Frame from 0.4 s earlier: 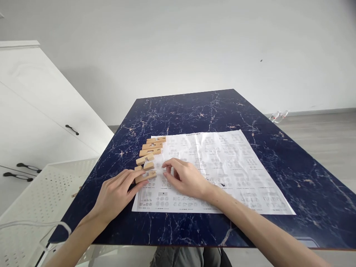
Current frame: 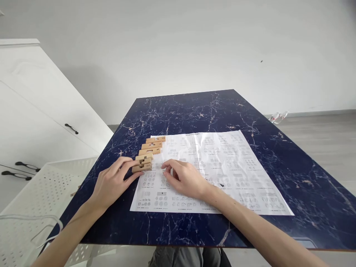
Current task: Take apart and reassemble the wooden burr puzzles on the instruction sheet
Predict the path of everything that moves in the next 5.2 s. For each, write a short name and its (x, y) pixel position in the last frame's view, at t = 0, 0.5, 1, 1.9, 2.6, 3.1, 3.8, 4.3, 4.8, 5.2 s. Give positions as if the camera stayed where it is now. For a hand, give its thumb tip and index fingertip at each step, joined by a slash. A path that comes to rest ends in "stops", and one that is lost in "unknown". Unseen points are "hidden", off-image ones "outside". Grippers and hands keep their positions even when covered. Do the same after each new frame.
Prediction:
flat slotted wooden piece marked 1: (156, 139) (156, 139) (156, 139) (156, 139) (156, 139) (156, 139) (158, 140) (160, 141) (167, 143) (175, 146)
flat slotted wooden piece marked 2: (150, 151) (150, 151) (150, 151) (150, 151) (150, 151) (150, 151) (140, 151) (141, 151) (146, 152) (152, 152)
flat slotted wooden piece marked 3: (152, 145) (152, 145) (152, 145) (152, 145) (152, 145) (152, 145) (142, 145) (143, 145) (148, 145) (154, 144)
notched wooden bar: (143, 162) (124, 154) stops
notched wooden bar with printed mark: (142, 168) (122, 159) stops
left hand: (141, 171)/(137, 165) (186, 168)/(191, 160) (186, 164)/(191, 163) (185, 161)/(191, 162) (176, 156)/(182, 150) (174, 154)/(175, 145) (169, 152)/(164, 141) (169, 154)/(161, 138) (172, 161)/(169, 141) (180, 165)/(180, 145)
right hand: (166, 173)/(162, 170) (172, 176)/(168, 177) (174, 176)/(169, 176) (173, 174)/(166, 174) (173, 171)/(172, 175) (172, 168)/(174, 173) (167, 168)/(165, 173) (167, 168)/(165, 173) (167, 166)/(166, 172) (171, 156)/(171, 162)

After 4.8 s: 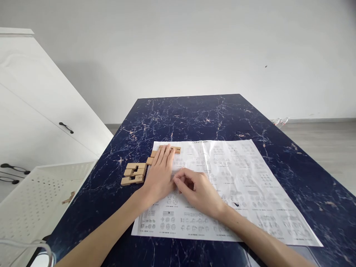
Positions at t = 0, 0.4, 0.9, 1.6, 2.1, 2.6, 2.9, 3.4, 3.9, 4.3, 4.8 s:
flat slotted wooden piece marked 1: (173, 150) (183, 154) (183, 157) (185, 158) (187, 157) stops
flat slotted wooden piece marked 2: (150, 161) (158, 162) (174, 169) (174, 170) (171, 168) (170, 166) (169, 164) (166, 156) (174, 156) stops
flat slotted wooden piece marked 3: (154, 154) (163, 155) (179, 162) (179, 163) (172, 163) stops
left hand: (179, 171)/(176, 148) (189, 177)/(188, 154) (188, 171)/(176, 148) (188, 173)/(176, 147) (186, 177)/(172, 145) (183, 173)/(170, 146) (178, 170)/(166, 148) (175, 164)/(163, 140) (184, 171)/(173, 138) (185, 177)/(175, 137) (183, 176)/(173, 136)
right hand: (176, 180)/(175, 187) (182, 169)/(181, 176) (191, 157)/(190, 164) (194, 159)/(192, 163) (195, 162)/(194, 159) (194, 164)/(195, 160) (194, 164)/(194, 161) (197, 154)/(197, 160) (199, 152)/(198, 158) (199, 152)/(200, 160) (196, 154)/(200, 164)

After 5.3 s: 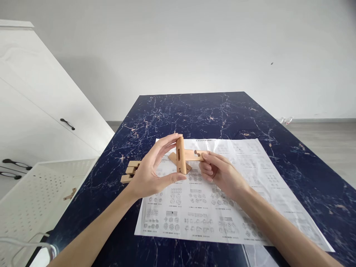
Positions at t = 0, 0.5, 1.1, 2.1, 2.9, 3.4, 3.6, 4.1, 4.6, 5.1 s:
flat slotted wooden piece marked 1: (194, 155) (193, 156) (195, 156) (195, 157) (193, 159) (192, 161) (192, 162) (193, 163) stops
flat slotted wooden piece marked 2: (181, 155) (181, 155) (184, 159) (183, 159) (185, 162) (187, 164) (188, 164) stops
left hand: (187, 178)/(181, 135) (187, 178)/(180, 135) (193, 184)/(181, 140) (192, 184)/(183, 142) (196, 185)/(182, 144) (197, 186)/(184, 146) (197, 188)/(186, 146) (198, 188)/(186, 148) (198, 187)/(186, 149) (196, 185)/(190, 150)
right hand: (201, 153)/(206, 164) (200, 155)/(204, 165) (203, 151)/(204, 162) (203, 153)/(203, 163) (202, 153)/(202, 165) (200, 155)/(206, 169) stops

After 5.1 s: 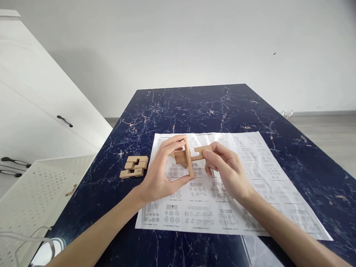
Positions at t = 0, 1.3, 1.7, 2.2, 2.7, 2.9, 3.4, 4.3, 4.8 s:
flat slotted wooden piece marked 1: (195, 156) (194, 156) (194, 155) (193, 154) (179, 145) (178, 145) (182, 154) (182, 163) (184, 161)
flat slotted wooden piece marked 2: (189, 156) (189, 157) (189, 156) (186, 154) (171, 146) (170, 146) (173, 152) (181, 175) (178, 176)
flat slotted wooden piece marked 3: (183, 163) (183, 163) (183, 163) (183, 163) (183, 161) (182, 162) (193, 163) (189, 155) (185, 163)
left hand: (196, 179)/(188, 144) (196, 179)/(186, 142) (198, 181)/(183, 139) (181, 150)/(181, 163) (166, 139)/(172, 155) (166, 138)/(171, 155) (170, 141)/(173, 160) (181, 151)/(183, 161) (181, 150)/(177, 164)
right hand: (203, 150)/(207, 162) (202, 151)/(208, 164) (202, 150)/(208, 164) (200, 151)/(204, 163) (187, 169)/(182, 160) (187, 171)/(180, 162) (190, 164)/(190, 163) (201, 151)/(193, 154) (196, 158)/(188, 158)

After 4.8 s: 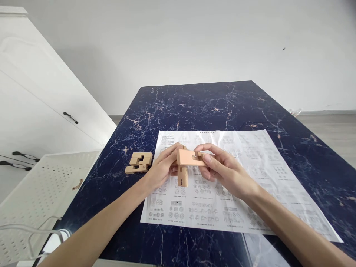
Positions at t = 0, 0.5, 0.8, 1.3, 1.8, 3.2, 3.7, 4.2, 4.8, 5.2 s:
flat slotted wooden piece marked 2: (182, 172) (181, 173) (182, 175) (185, 177) (185, 173) (183, 174) (184, 179) (185, 179) (182, 173) (181, 175)
flat slotted wooden piece marked 3: (191, 158) (187, 160) (184, 164) (185, 164) (184, 161) (178, 158) (178, 162) (178, 162) (182, 161) (186, 164)
right hand: (202, 154)/(193, 154) (199, 155)/(190, 156) (194, 159)/(192, 158) (195, 158)/(193, 159) (195, 156)/(193, 159) (192, 159)/(190, 160) (192, 167)/(194, 165) (192, 168)/(194, 168) (191, 166)/(194, 168) (188, 168)/(193, 169)

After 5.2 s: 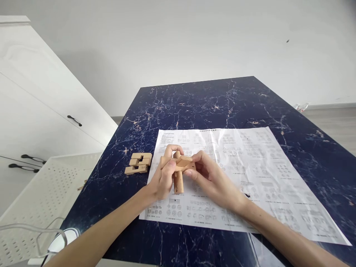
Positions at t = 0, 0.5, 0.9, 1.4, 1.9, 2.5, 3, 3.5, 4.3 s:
flat slotted wooden piece marked 1: (184, 160) (189, 162) (190, 165) (196, 158) (195, 163) (193, 153) (254, 126) (261, 130) (267, 129)
flat slotted wooden piece marked 2: (179, 175) (179, 167) (182, 162) (189, 144) (185, 152) (188, 151) (252, 125) (259, 130) (265, 128)
flat slotted wooden piece marked 3: (182, 165) (184, 168) (184, 173) (203, 142) (197, 146) (195, 143) (254, 120) (260, 125) (264, 125)
left hand: (177, 157)/(183, 158) (171, 145)/(186, 159) (175, 147)/(184, 154) (201, 178)/(192, 144) (199, 183)/(191, 148) (196, 168)/(192, 149) (196, 162)/(194, 151) (196, 162)/(195, 156) (197, 164)/(199, 163)
right hand: (185, 169)/(191, 169) (186, 170)/(192, 163) (186, 172)/(195, 168) (200, 149)/(201, 150) (195, 155)/(198, 158) (202, 149)/(200, 153) (260, 121)/(267, 124) (241, 126)/(242, 130) (203, 160)/(211, 164)

